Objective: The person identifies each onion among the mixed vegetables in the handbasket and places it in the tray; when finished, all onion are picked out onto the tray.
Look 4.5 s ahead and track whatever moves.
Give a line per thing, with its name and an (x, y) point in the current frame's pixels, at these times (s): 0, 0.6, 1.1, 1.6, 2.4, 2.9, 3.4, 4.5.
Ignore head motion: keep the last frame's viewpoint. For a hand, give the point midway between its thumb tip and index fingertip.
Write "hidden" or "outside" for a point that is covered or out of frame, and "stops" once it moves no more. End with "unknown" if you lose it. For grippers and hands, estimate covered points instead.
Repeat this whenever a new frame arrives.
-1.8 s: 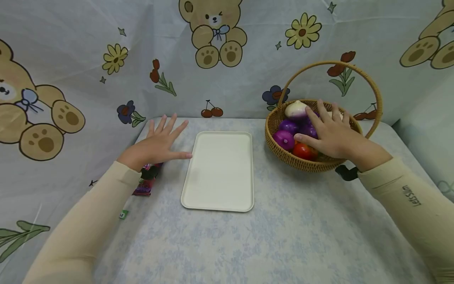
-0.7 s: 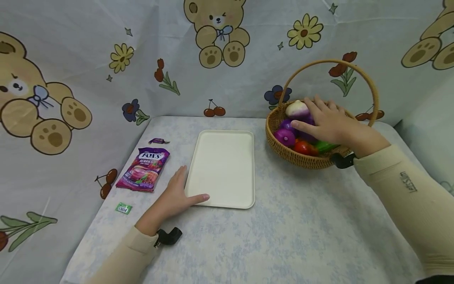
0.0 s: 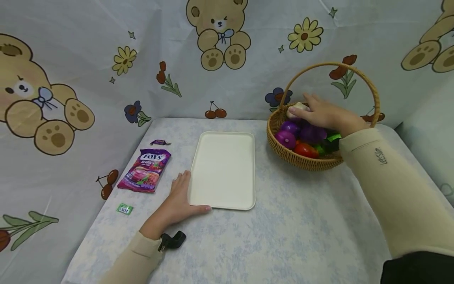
white onion: (298, 110) (297, 110) (297, 110) (294, 104) (262, 144) (246, 171) (243, 179) (242, 194)
right hand: (301, 99) (296, 105) (297, 108) (295, 100) (264, 141) (247, 171) (243, 179) (240, 191)

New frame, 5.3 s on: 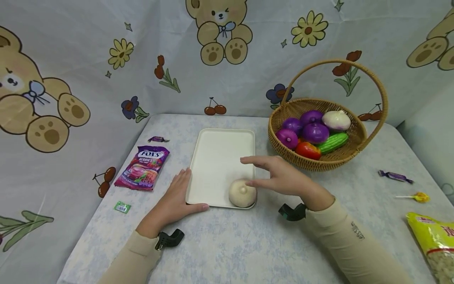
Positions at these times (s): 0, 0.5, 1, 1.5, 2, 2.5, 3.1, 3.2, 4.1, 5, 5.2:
white onion: (336, 121) (336, 121) (336, 121) (336, 121) (330, 121) (333, 119) (332, 115) (331, 113) (303, 111) (255, 137) (245, 149)
right hand: (247, 173) (275, 121) (333, 81) (338, 86) (332, 101) (335, 113) (333, 110) (332, 109) (302, 107) (255, 135) (245, 148)

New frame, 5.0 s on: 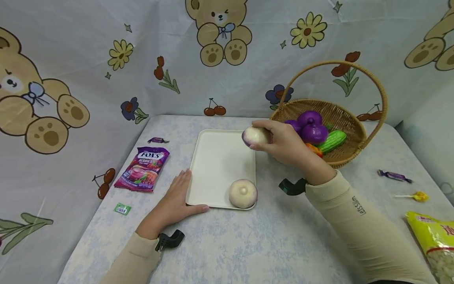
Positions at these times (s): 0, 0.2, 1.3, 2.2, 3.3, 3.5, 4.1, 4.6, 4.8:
white onion: (255, 137) (246, 150) (241, 167) stops
right hand: (255, 136) (245, 149) (238, 165) (240, 166) (290, 106) (302, 97) (317, 97) (315, 115) (315, 121)

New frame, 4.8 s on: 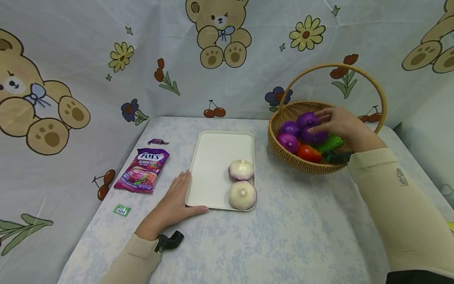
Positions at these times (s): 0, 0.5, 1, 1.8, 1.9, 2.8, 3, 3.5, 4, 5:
dark purple onion: (314, 135) (313, 134) (313, 135) (313, 128) (312, 126) (275, 121) (262, 125) (236, 138) (236, 147) (242, 150)
right hand: (314, 122) (313, 130) (312, 130) (315, 122) (314, 120) (279, 115) (265, 119) (238, 132) (237, 141) (242, 146)

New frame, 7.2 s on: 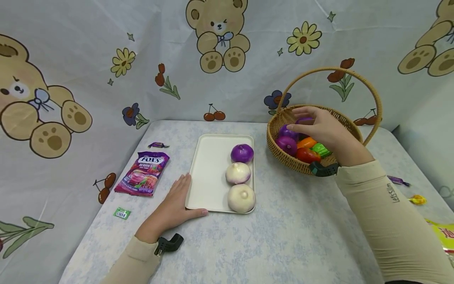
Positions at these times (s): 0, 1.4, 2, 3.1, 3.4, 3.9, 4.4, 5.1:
magenta onion: (286, 145) (285, 143) (285, 145) (289, 140) (288, 132) (256, 133) (220, 158) (205, 188)
right hand: (292, 120) (286, 141) (286, 144) (291, 135) (289, 127) (257, 129) (220, 154) (204, 184)

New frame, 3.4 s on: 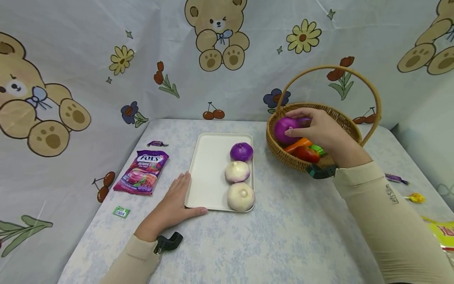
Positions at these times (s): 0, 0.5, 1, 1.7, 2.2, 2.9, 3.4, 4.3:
magenta onion: (287, 131) (255, 132) (219, 156) (204, 186) (205, 188) stops
right hand: (288, 125) (257, 127) (220, 152) (203, 183) (204, 184) (208, 177) (221, 157) (291, 108)

